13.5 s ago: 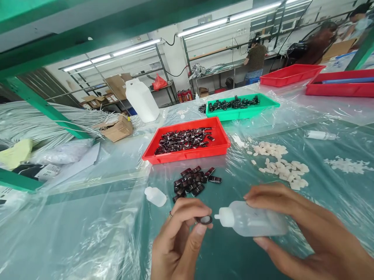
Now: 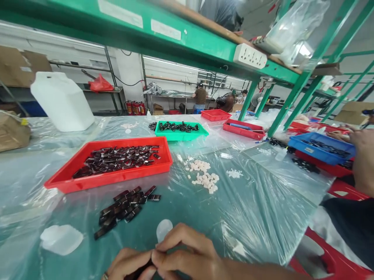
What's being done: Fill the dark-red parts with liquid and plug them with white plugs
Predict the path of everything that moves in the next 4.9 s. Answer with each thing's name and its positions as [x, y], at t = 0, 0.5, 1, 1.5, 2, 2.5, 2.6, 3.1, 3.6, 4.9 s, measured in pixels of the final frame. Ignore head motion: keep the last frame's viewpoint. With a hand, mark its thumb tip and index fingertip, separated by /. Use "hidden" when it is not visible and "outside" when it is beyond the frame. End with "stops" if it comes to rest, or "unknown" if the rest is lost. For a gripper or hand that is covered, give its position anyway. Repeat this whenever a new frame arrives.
dark-red plastic part: hidden hidden [124, 278] [130, 264] [136, 252] [130, 254] [130, 255] [135, 258] [137, 261] [135, 269]
small white plug: hidden hidden hidden hidden hidden [175, 201] [148, 229] [140, 246] [140, 249] hidden
right hand: [157, 274]/[144, 271] [227, 175]/[227, 171] [224, 174]/[224, 170] [215, 172]/[217, 169] [230, 172]/[232, 170] [174, 199]/[175, 200] [148, 227]/[144, 231] [153, 241]/[137, 241] [159, 243]/[133, 246] unknown

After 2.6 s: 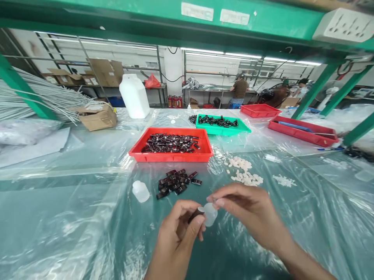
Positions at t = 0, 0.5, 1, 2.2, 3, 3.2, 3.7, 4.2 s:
translucent squeeze bottle: [210, 215] [210, 215] [210, 215] [210, 215] [210, 215] [210, 215] [210, 217] [222, 208]
dark-red plastic part: [195, 215] [198, 219] [198, 223] [197, 228] hidden hidden hidden hidden
small white plug: [213, 201] [204, 212] [203, 215] hidden hidden hidden hidden hidden
left hand: [201, 210]/[203, 213] [203, 216]/[205, 220] [202, 220]/[205, 223] [204, 222]/[207, 231] [203, 150]/[199, 149] [204, 138]/[200, 133] [214, 188]/[211, 186] [190, 207]/[199, 200]
right hand: [213, 199]/[209, 202] [212, 212]/[202, 207] [216, 217]/[201, 209] unknown

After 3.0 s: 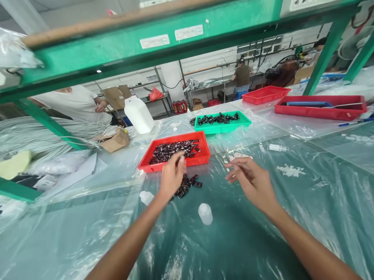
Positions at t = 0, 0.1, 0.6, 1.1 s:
translucent squeeze bottle: [205, 214] [205, 214] [205, 217] [214, 209]
left hand: [188, 158]/[187, 157] [191, 146]/[188, 142] [202, 192]/[201, 190] [179, 211]/[184, 205]
right hand: [235, 166]/[231, 166] [233, 166]/[230, 165] [209, 224]/[201, 213] [210, 213]/[204, 199]

